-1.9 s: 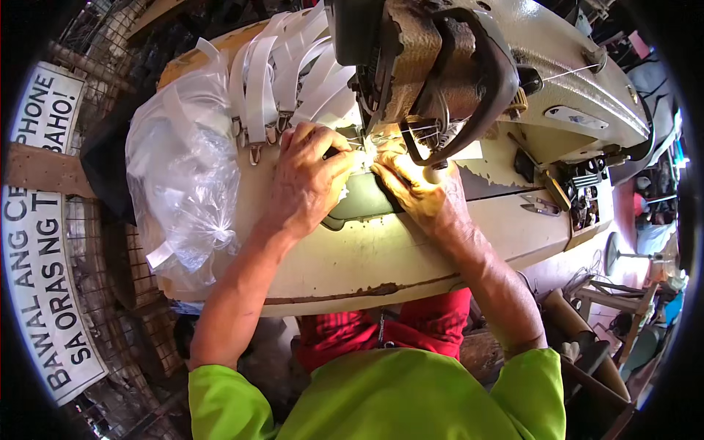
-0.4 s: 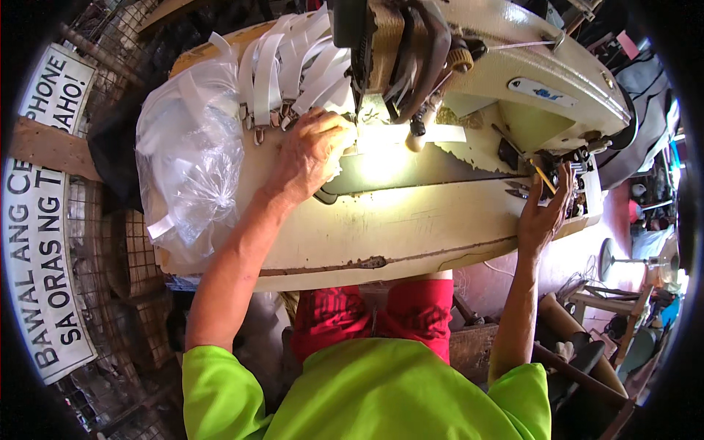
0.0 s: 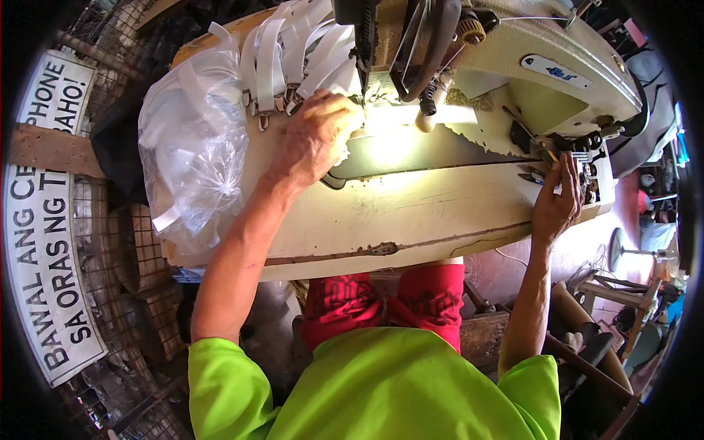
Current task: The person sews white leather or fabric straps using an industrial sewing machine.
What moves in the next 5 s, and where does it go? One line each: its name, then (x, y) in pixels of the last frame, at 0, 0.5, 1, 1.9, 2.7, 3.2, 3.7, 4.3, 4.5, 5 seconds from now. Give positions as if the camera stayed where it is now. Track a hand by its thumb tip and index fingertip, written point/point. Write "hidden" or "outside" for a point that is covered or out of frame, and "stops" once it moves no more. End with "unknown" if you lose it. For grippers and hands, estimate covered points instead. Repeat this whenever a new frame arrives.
bunch of white straps with metal clips: (295, 57) (295, 57) (295, 57) (295, 57) (295, 57) (295, 57) (297, 48) (299, 42) (298, 42) (280, 52)
white strap: (418, 114) (410, 122) (412, 107) (372, 106) (369, 99) (351, 77) (349, 72) (346, 53) (345, 52) (327, 70)
left hand: (349, 134)/(360, 122) (348, 134)/(357, 129) (351, 127)/(360, 117) (347, 123)/(359, 113) (352, 122)/(364, 111) (355, 119)/(356, 100) (359, 120)/(364, 95) (336, 92)/(334, 71) (321, 89)/(319, 70) (335, 121)/(318, 91)
right hand: (561, 166)/(566, 154) (410, 157)/(408, 138) (390, 119)/(390, 110) (560, 171)/(580, 156) (594, 165)/(617, 154) (642, 96)/(639, 83) (647, 106)/(646, 86) (632, 88)/(635, 85) (623, 98)/(632, 103) (545, 152)/(546, 136)

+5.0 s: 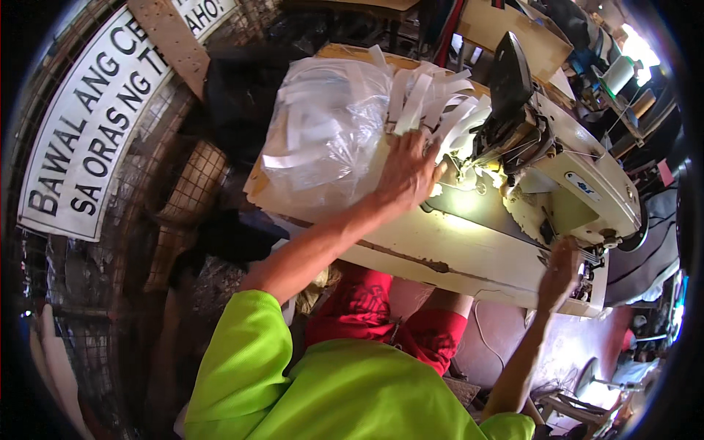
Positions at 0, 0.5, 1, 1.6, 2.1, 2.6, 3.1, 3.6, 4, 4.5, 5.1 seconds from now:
white strap: hidden hidden hidden (458, 232) (529, 225) (508, 255) (497, 263) (497, 266) (498, 267) (490, 268) (429, 212)
small metal clip: hidden hidden hidden hidden hidden hidden (430, 184) (453, 191) (460, 202) (465, 198) (471, 192)
left hand: (441, 167)/(440, 140) (313, 183)/(314, 162) (298, 192)/(299, 176) (303, 277)/(303, 273) (247, 272)/(242, 264) (215, 267)/(213, 264) (432, 180)/(435, 178) (453, 191)/(455, 181) (451, 202)/(461, 187) (453, 199)/(463, 189) (475, 203)/(478, 201)
right hand: (564, 247)/(568, 235) (518, 239)/(520, 233) (506, 241)/(508, 235) (464, 250)/(459, 235) (527, 235)/(536, 222) (502, 233)/(505, 223) (479, 207)/(481, 200) (467, 208)/(473, 207) (468, 213)/(474, 213) (467, 212)/(468, 210) (478, 211)/(474, 211)

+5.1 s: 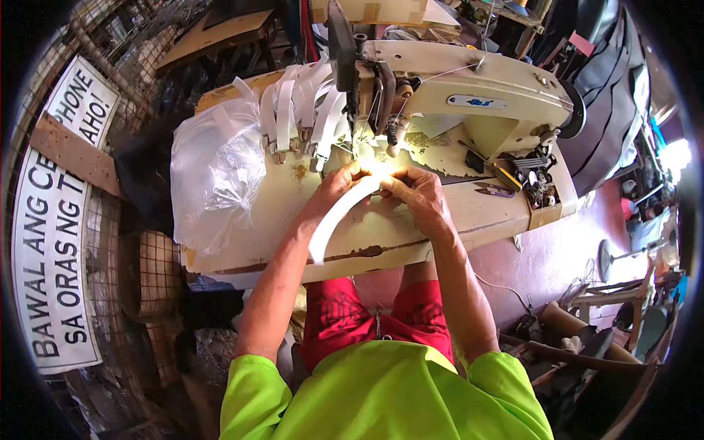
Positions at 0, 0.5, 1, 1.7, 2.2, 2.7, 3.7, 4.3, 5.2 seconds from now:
white strap: (339, 209) (364, 222) (359, 234) (348, 201) (344, 196) (385, 242) (419, 223) (418, 217) (411, 140)
small metal clip: (368, 170) (371, 176) (375, 184) (382, 187) (384, 187) (378, 187) (375, 189) (375, 187) (356, 163)
left hand: (376, 179)/(381, 175) (378, 182)/(381, 181) (380, 186)/(380, 183) (384, 183)/(386, 183) (381, 184)/(387, 179) (378, 191)/(381, 185) (379, 191)/(380, 185) (378, 188)/(379, 184) (352, 174)/(359, 164)
right hand: (385, 184)/(384, 185) (393, 186)/(388, 188) (385, 192)/(384, 191) (392, 187)/(388, 189) (390, 186)/(386, 190) (386, 189)/(385, 192) (388, 193)/(387, 189) (384, 195)/(386, 185) (364, 162)/(367, 163)

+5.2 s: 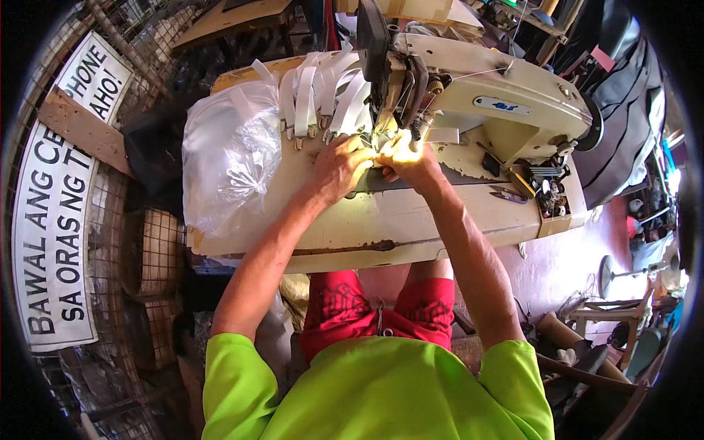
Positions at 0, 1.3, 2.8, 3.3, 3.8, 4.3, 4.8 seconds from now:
white strap: (429, 135) (424, 159) (428, 150) (415, 150) (411, 150) (424, 152) (395, 145)
right hand: (380, 153)/(383, 154) (385, 178)/(382, 171) (386, 163)/(384, 157) (522, 183)/(540, 168) (525, 187)/(533, 174) (390, 168)/(387, 158) (392, 164)/(391, 155)

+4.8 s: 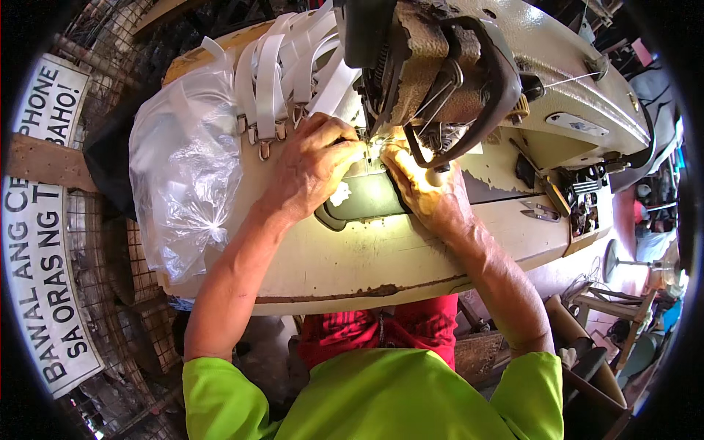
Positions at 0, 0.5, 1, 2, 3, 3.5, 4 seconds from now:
bunch of white straps with metal clips: (293, 71) (293, 71) (293, 71) (293, 71) (293, 71) (291, 70) (275, 80)
white strap: (401, 141) (405, 138) (411, 136) (374, 132) (368, 108) (348, 87) (337, 147)
left hand: (351, 160)/(359, 150) (347, 155)/(357, 145) (351, 151)/(363, 141) (349, 152)/(361, 141) (364, 144)/(366, 123) (326, 120)/(319, 101) (318, 170)/(302, 146)
right hand: (398, 165)/(396, 152) (471, 177)/(475, 164) (564, 199)/(582, 184) (638, 149)/(650, 138) (645, 141)/(648, 137) (640, 107)/(637, 99) (624, 147)/(628, 135)

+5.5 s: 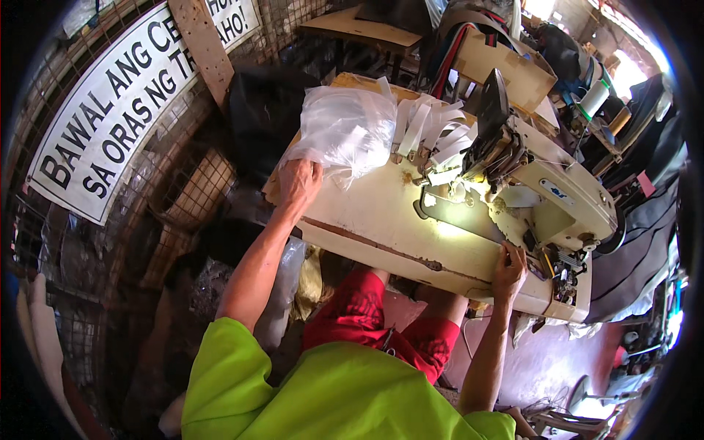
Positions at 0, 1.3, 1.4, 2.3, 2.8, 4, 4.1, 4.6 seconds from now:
white strap: hidden (506, 237) (504, 236) (479, 214) (469, 223) (489, 264) stops
left hand: (322, 162)/(314, 160) (245, 282)/(245, 279) (233, 282)/(234, 279) (283, 233)/(285, 228) (445, 204)/(452, 199) (443, 205)/(445, 197) stops
right hand: (505, 249)/(507, 243) (508, 238)/(508, 239) (508, 238)/(509, 238) (484, 221)/(484, 217) (471, 220)/(475, 219) (462, 221)/(466, 216) stops

